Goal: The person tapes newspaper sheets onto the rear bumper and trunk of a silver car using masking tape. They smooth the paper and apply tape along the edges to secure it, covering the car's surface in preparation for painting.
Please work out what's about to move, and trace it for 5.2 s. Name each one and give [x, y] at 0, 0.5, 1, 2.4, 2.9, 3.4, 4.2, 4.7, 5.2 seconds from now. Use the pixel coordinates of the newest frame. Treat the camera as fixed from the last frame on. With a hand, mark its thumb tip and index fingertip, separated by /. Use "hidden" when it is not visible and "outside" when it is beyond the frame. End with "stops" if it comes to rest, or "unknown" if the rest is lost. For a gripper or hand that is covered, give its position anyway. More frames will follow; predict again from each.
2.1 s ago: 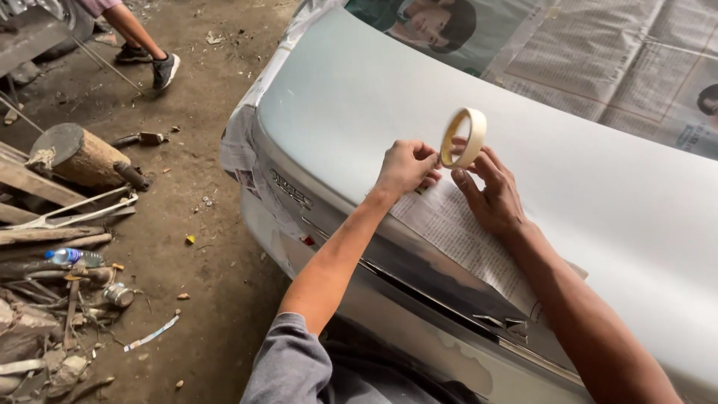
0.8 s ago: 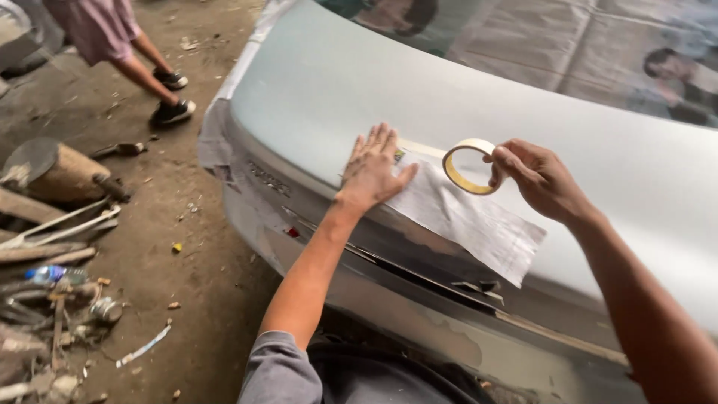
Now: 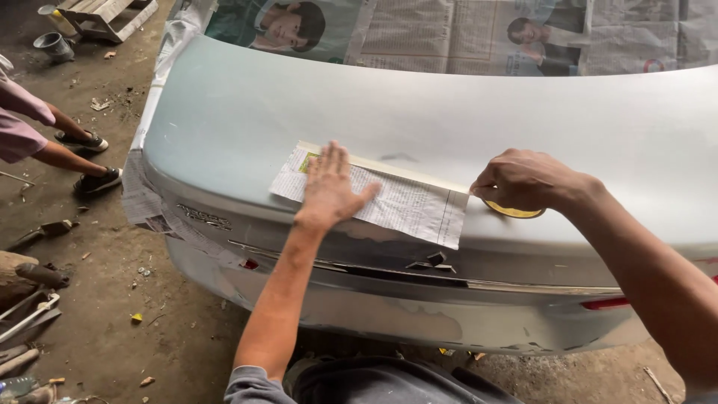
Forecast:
roll of masking tape: [514, 202] hidden hidden [392, 164] [381, 166] [381, 166] hidden hidden hidden
small newspaper strip: [372, 196] [376, 192] [378, 186] outside [166, 269] [198, 393] [152, 403] [217, 308] [227, 290]
left hand: [379, 182]/[339, 143] [476, 213]/[462, 175] [464, 183]/[467, 182] outside [130, 362]/[138, 323] outside [170, 337]/[177, 334] [225, 278]/[227, 283] [237, 264]/[238, 270]
right hand: [477, 188]/[479, 194] [465, 183]/[492, 195] [474, 177]/[482, 189] [382, 189]/[379, 138] [130, 390]/[134, 313] outside [156, 393]/[184, 372] [252, 289]/[253, 285] [262, 276]/[261, 271]

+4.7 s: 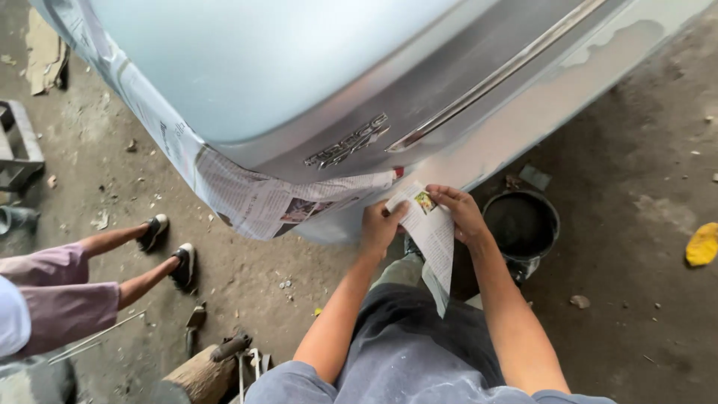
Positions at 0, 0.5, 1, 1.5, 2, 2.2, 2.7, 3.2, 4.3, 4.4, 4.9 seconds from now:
small newspaper strip: [430, 236] [416, 218] [408, 215] [402, 213] [404, 214] [405, 212] [406, 215] [406, 222] [409, 211] stops
left hand: [407, 207]/[409, 211] [399, 188]/[401, 194] [396, 184]/[396, 200] [396, 183]/[391, 197] [397, 188]/[392, 201] [399, 185]/[394, 198] [396, 184]/[392, 199] [394, 184]/[391, 197] [396, 180]/[391, 188] stops
right hand: [434, 195]/[428, 192] [422, 180]/[416, 178] [417, 183]/[412, 178] [414, 184]/[412, 179] [417, 189]/[417, 184] [419, 185]/[418, 181] [418, 184]/[417, 180] [417, 185]/[417, 180] [415, 176]/[419, 178] stops

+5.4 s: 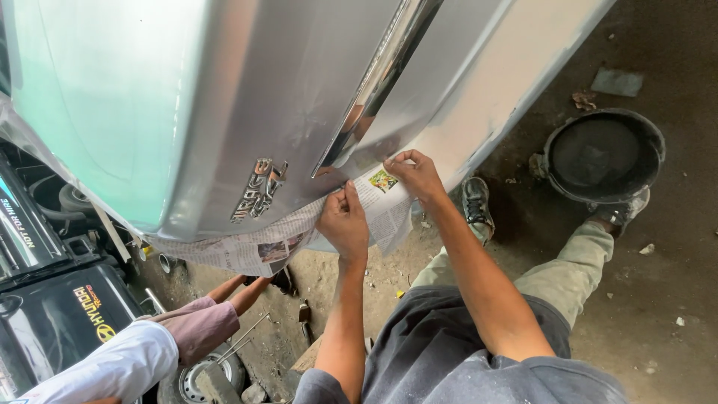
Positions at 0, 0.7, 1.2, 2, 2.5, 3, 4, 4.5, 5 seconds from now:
small newspaper strip: [383, 208] [379, 211] [380, 242] [370, 248] [365, 252] [349, 258] [334, 256] stops
left hand: [350, 184]/[352, 192] [349, 190]/[349, 196] [394, 183]/[389, 176] [378, 182]/[380, 182] [381, 187]/[385, 190] [364, 212]/[367, 202] [352, 228]/[350, 215] [345, 229]/[353, 221] [331, 248]/[339, 236]
right hand: [387, 162]/[393, 161] [387, 176]/[388, 164] [393, 186]/[386, 185] [367, 207]/[353, 209] [369, 200]/[357, 204] [356, 209]/[342, 219] [340, 224]/[332, 221] [330, 229]/[325, 228] [326, 244]/[321, 243]

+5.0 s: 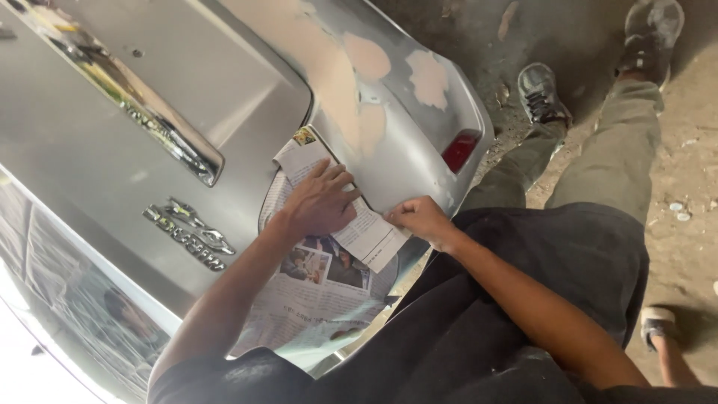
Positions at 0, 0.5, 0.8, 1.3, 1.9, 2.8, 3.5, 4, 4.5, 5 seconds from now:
roll of masking tape: hidden hidden hidden hidden hidden hidden outside [108, 57] [210, 23] [186, 72]
small newspaper strip: [346, 208] [352, 205] [348, 210] [340, 207] [330, 206] [338, 220] stops
left hand: [352, 207]/[357, 194] [354, 202]/[356, 193] [353, 205]/[356, 196] [374, 238]/[378, 225] [395, 263]/[381, 258] [456, 238]/[452, 238] [305, 153]/[313, 148] [114, 63]/[130, 77] [231, 74]/[238, 71] [218, 75]/[225, 75]
right hand: [384, 217]/[391, 224] [396, 216]/[391, 211] [385, 229]/[378, 222] [402, 249]/[380, 226] [470, 223]/[458, 207] [325, 89]/[326, 78] outside [115, 21]/[133, 51] [222, 51]/[236, 55] [198, 68]/[201, 100]

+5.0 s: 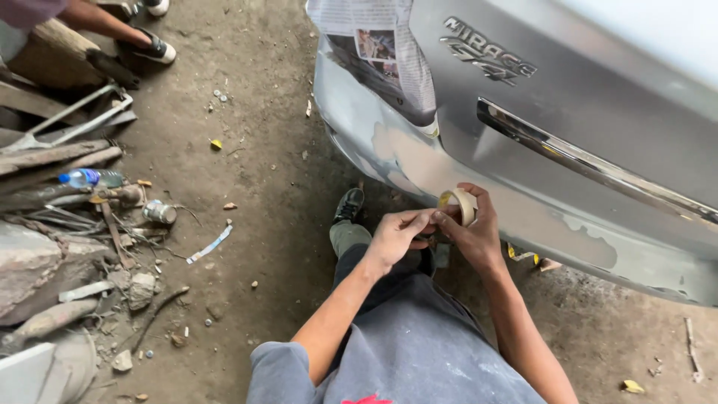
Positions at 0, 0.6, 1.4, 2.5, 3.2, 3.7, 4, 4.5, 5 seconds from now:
roll of masking tape: [457, 208] [422, 172] [425, 155] [420, 157] [425, 159] [424, 157] [434, 171] [424, 136] [423, 140]
left hand: [422, 213]/[432, 206] [432, 123]/[422, 126] [427, 120]/[416, 120] [404, 122]/[394, 115] [430, 121]/[422, 118] [428, 114]/[422, 115] [425, 111]/[415, 111] stops
right hand: [439, 213]/[460, 187] [432, 144]/[422, 151] [428, 130]/[441, 142] [425, 128]/[438, 143] [432, 130]/[440, 142] [433, 121]/[439, 138] [432, 151]/[443, 153] [433, 119]/[434, 117] [430, 116]/[439, 123]

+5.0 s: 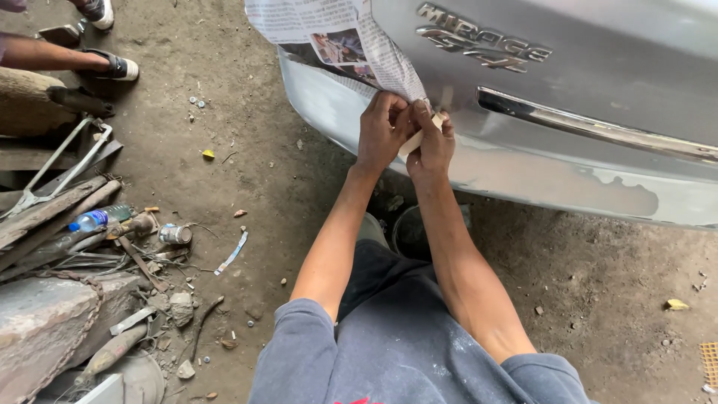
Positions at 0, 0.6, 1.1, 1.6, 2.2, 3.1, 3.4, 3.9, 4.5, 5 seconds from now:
roll of masking tape: [421, 136] [426, 144] [446, 223] [499, 257] [178, 45] [205, 18] [210, 17] [211, 18] [218, 6] hidden
small newspaper strip: [346, 84] [346, 84] [346, 84] [346, 84] [346, 84] [296, 100] [292, 103] [298, 111] [281, 122] [281, 122]
left hand: [411, 106]/[401, 109] [416, 113]/[401, 112] [445, 213]/[438, 198] [485, 260]/[485, 255] [302, 130]/[301, 122] [291, 75]/[273, 77] [289, 73]/[276, 69] [279, 50]/[284, 41] [279, 39]/[259, 34] [295, 138]/[303, 125]
right hand: [424, 107]/[435, 111] [427, 107]/[436, 120] [449, 221]/[439, 201] [495, 260]/[492, 240] [214, 88]/[195, 72] [259, 81]/[221, 53] [258, 69]/[223, 54] [254, 64]/[222, 53] [266, 61]/[231, 40] [260, 145]/[264, 142]

